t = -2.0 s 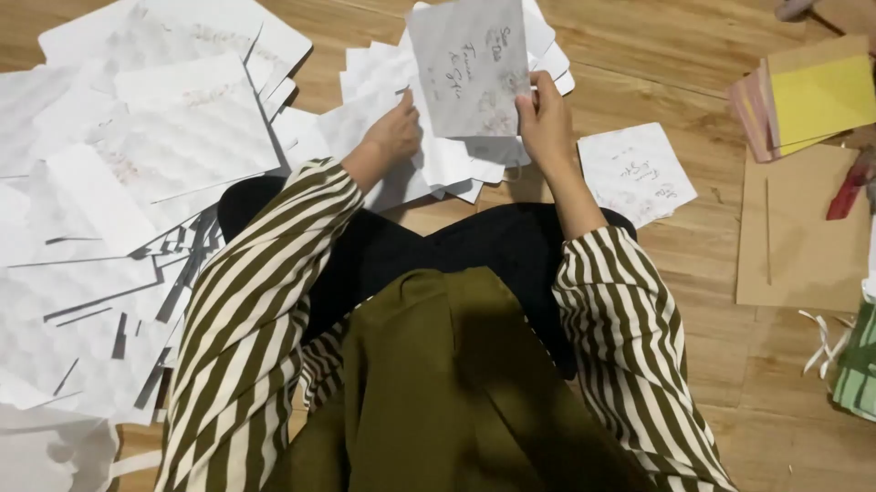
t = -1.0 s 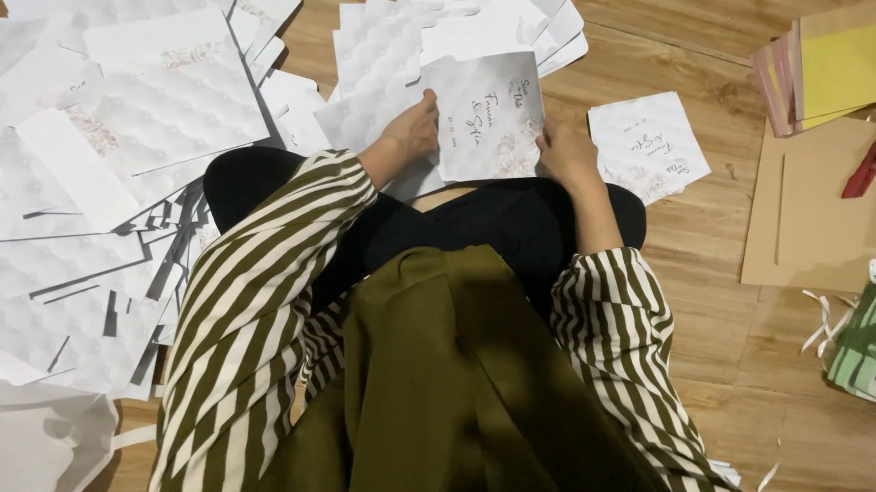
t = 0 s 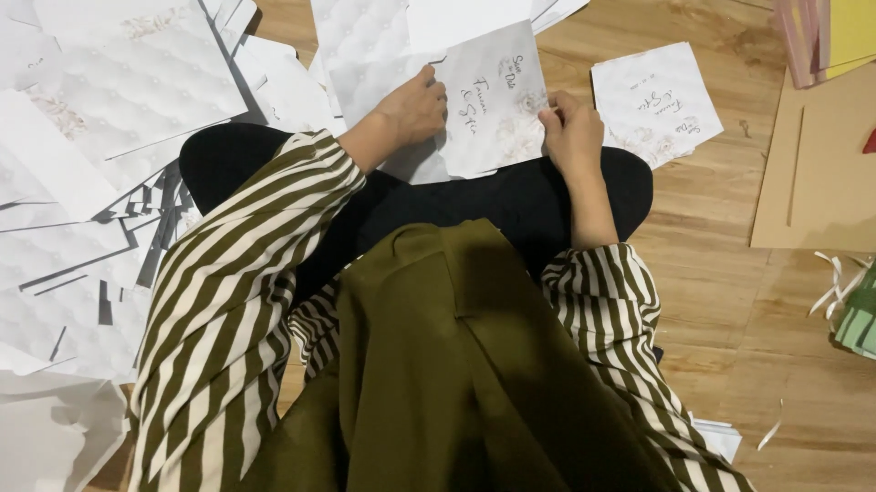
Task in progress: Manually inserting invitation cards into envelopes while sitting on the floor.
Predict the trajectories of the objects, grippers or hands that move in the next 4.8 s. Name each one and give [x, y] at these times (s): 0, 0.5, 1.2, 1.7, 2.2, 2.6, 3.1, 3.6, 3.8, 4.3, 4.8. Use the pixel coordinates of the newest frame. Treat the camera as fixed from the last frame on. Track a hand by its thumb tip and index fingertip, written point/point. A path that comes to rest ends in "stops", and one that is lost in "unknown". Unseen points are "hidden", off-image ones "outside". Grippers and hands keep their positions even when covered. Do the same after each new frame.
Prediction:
white floral invitation card: [490, 101] [473, 116] [478, 130] hidden hidden hidden hidden hidden hidden hidden hidden
white quilted-pattern envelope: [415, 120] [416, 124] [461, 125] [379, 14] [106, 66] stops
white floral invitation card: [656, 104] [656, 104] [656, 104] [656, 104] [656, 104] [656, 104] [656, 104] [670, 112] [618, 104] [528, 88] [511, 96]
white quilted-pattern envelope: [397, 25] [397, 25] [397, 25] [397, 25] [397, 25] [397, 25] [379, 64] [420, 58] [440, 79] [404, 118] [408, 117]
left hand: [430, 118]/[424, 112] [438, 125]/[437, 121] [453, 109]/[454, 56] [310, 31]/[295, 0] [47, 121]/outside [332, 93]/[395, 56] [352, 109]/[385, 94] [420, 110]/[429, 107] [440, 123]/[450, 121] [434, 145]/[439, 149] [433, 149]/[442, 153]
right hand: [546, 116]/[546, 103] [524, 136]/[525, 134] [495, 148]/[490, 154] [568, 118]/[579, 95] [605, 151]/[656, 119] [623, 159]/[695, 137] [621, 155]/[699, 130] [685, 112]/[740, 108] [627, 135]/[641, 125] [568, 97]/[571, 85] [557, 110]/[566, 105]

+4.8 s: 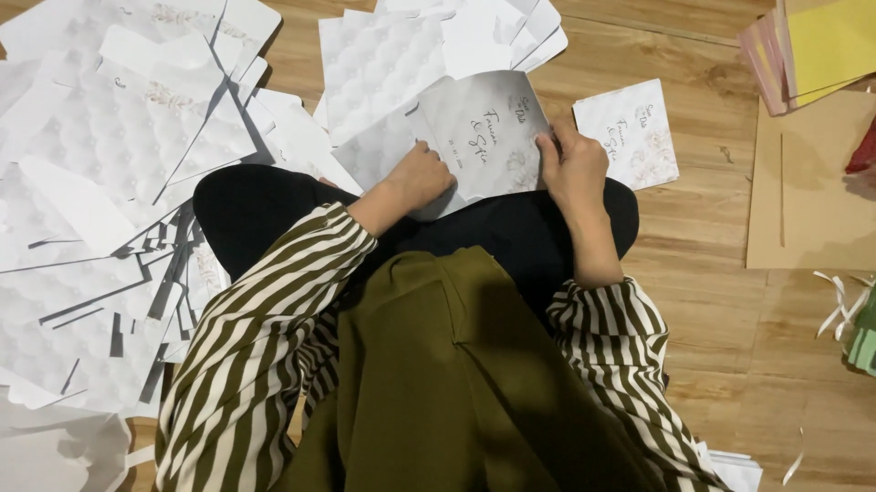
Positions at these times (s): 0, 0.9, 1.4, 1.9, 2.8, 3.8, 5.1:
white floral invitation card: [487, 135] [462, 149] [461, 146] [463, 153] hidden hidden hidden
white quilted-pattern envelope: [404, 153] [419, 161] [439, 161] [448, 152] [141, 143] stops
white floral invitation card: [626, 137] [626, 137] [626, 137] [626, 137] [626, 137] [620, 125] [481, 131]
white quilted-pattern envelope: [400, 68] [400, 68] [400, 68] [400, 68] [400, 68] [392, 79] [422, 154]
left hand: [430, 180]/[439, 183] [442, 183]/[451, 189] [464, 186]/[462, 190] [445, 136]/[419, 84] [180, 98]/[150, 57] [403, 115]/[406, 118] [458, 177]/[465, 181]
right hand: [541, 140]/[549, 134] [502, 151]/[508, 146] [476, 165]/[482, 168] [487, 157]/[481, 153] [607, 171]/[663, 151] [639, 167]/[661, 152] [529, 147]/[539, 143]

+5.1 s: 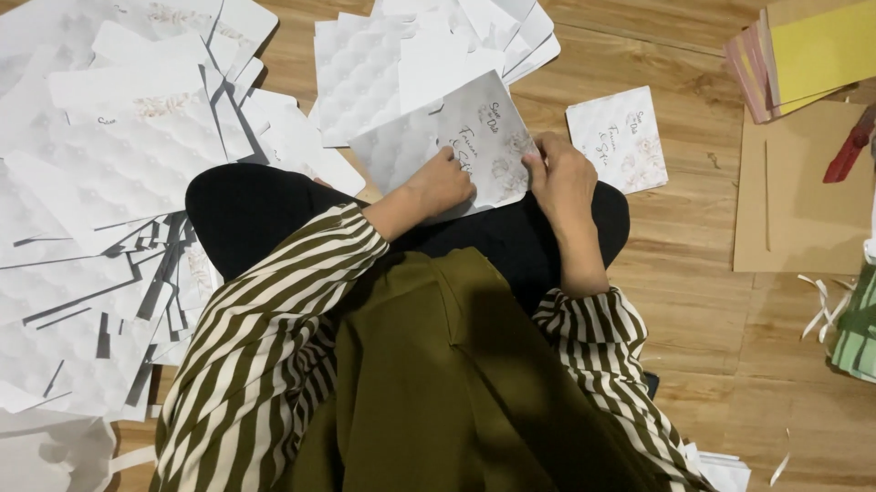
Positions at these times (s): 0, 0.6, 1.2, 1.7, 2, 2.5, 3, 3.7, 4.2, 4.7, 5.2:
white floral invitation card: [479, 144] [448, 144] hidden hidden hidden hidden hidden hidden hidden hidden hidden
white quilted-pattern envelope: [418, 161] [435, 152] [374, 88] [87, 144] stops
white floral invitation card: [617, 139] [617, 139] [617, 139] [617, 139] [617, 139] [617, 139] [625, 130] [517, 76] [490, 117] [477, 142] [479, 120]
white quilted-pattern envelope: [390, 68] [390, 68] [390, 68] [390, 68] [390, 68] [381, 67] [365, 66] [415, 137] [398, 150] [431, 152] [455, 132]
left hand: [454, 185]/[460, 189] [466, 183]/[468, 188] [305, 78]/[307, 62] unknown
right hand: [525, 157]/[535, 153] [482, 175]/[482, 175] [567, 140]/[575, 122] [605, 171]/[654, 145] [613, 171]/[660, 146] [605, 179]/[665, 155] [617, 180]/[667, 155] [588, 111]/[598, 100] [551, 133]/[556, 133] [506, 163]/[504, 156] [494, 169]/[486, 161]

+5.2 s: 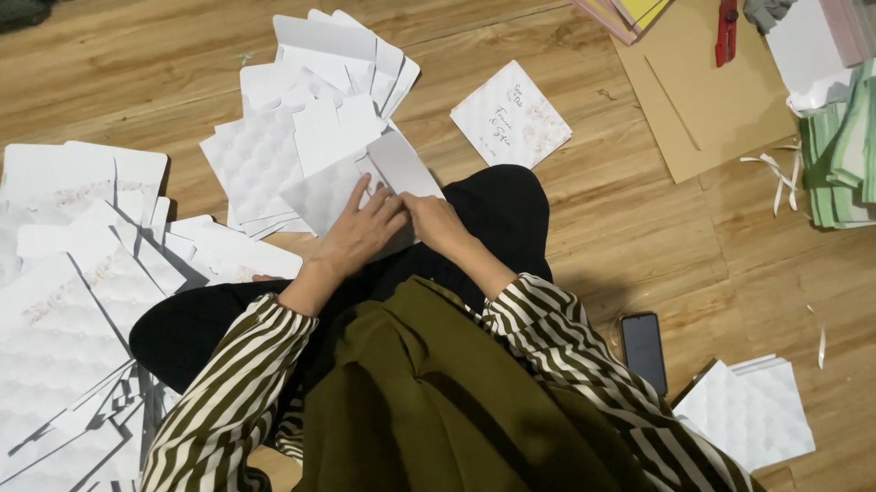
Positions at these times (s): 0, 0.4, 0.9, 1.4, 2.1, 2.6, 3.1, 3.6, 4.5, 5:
white quilted-pattern envelope: [356, 198] [334, 177] [211, 142] [26, 344] stops
left hand: [386, 216]/[399, 206] [321, 204]/[248, 181] [220, 199]/[205, 198] [28, 417]/[1, 466] [314, 256]/[301, 230] [294, 253]/[289, 242] [299, 251]/[293, 239] [298, 255]/[293, 242] stops
right hand: [411, 212]/[403, 207] [399, 184]/[400, 190] [397, 201]/[394, 180] [384, 219]/[386, 206] [405, 186]/[414, 183] [380, 217]/[391, 213] [385, 214]/[393, 209] [387, 215]/[394, 212] stops

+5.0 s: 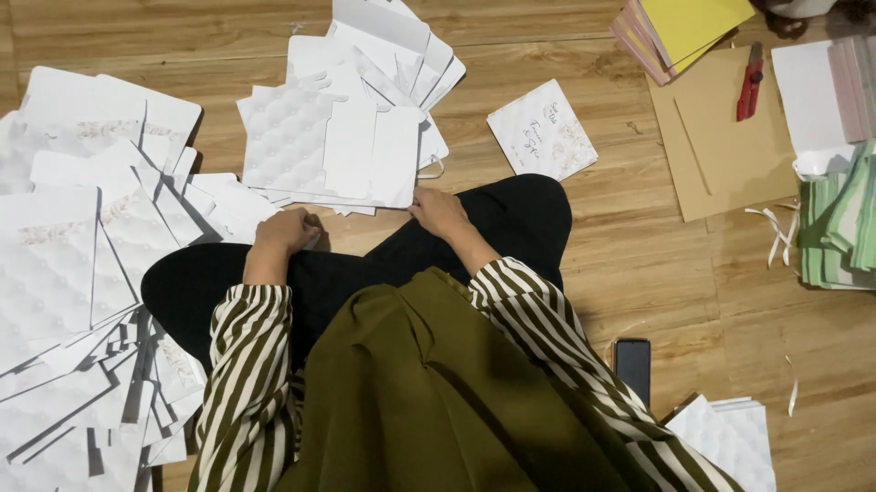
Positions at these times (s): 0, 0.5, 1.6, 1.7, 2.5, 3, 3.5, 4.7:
white floral invitation card: [542, 133] [542, 133] [542, 133] [542, 133] [534, 145] [408, 170] [406, 151] [424, 164]
white quilted-pattern envelope: [318, 144] [318, 144] [318, 144] [318, 151] [364, 214] [324, 196] [327, 198] [360, 159]
left hand: [315, 230]/[309, 223] [324, 253]/[304, 243] [289, 171]/[241, 158] [280, 172]/[246, 164] [340, 225]/[372, 211] [336, 227]/[357, 206] [352, 199]/[356, 202] [360, 174]/[308, 132]
right hand: [412, 208]/[418, 206] [414, 218]/[420, 215] [449, 193]/[456, 191] [497, 157]/[507, 148] [563, 153]/[581, 138] [450, 181]/[461, 165] [458, 165]/[464, 162] [434, 181]/[432, 186]

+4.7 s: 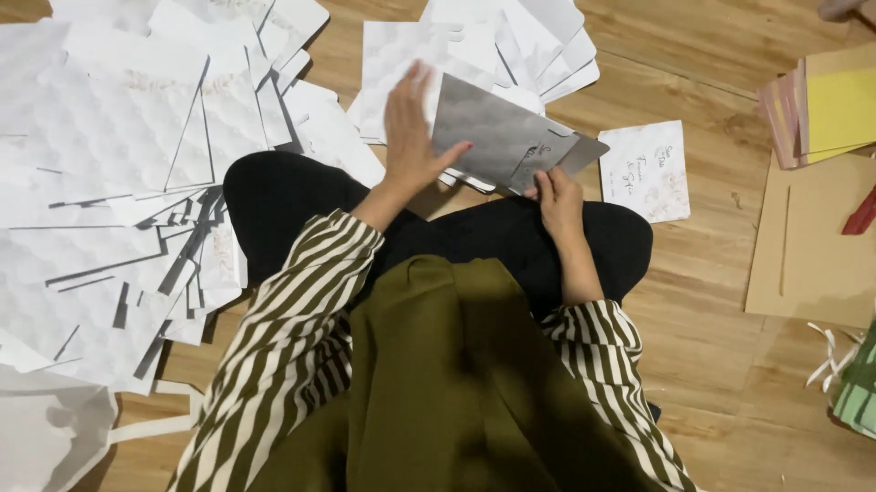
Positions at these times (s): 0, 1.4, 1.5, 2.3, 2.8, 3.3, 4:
white floral invitation card: [537, 157] [497, 169] [499, 171] hidden hidden hidden hidden
white quilted-pattern envelope: [502, 137] [470, 152] [472, 160] [471, 122] [149, 137] stops
left hand: [474, 145]/[444, 85] [401, 130]/[411, 142] [406, 134]/[417, 145] [416, 133]/[405, 122] [143, 218]/[57, 190] [216, 120]/[188, 131] [437, 175]/[441, 173]
right hand: [537, 177]/[533, 181] [511, 181]/[506, 186] [510, 183]/[504, 189] [499, 184]/[505, 199] [485, 200]/[492, 208] [498, 194]/[507, 196] [627, 200]/[684, 189]

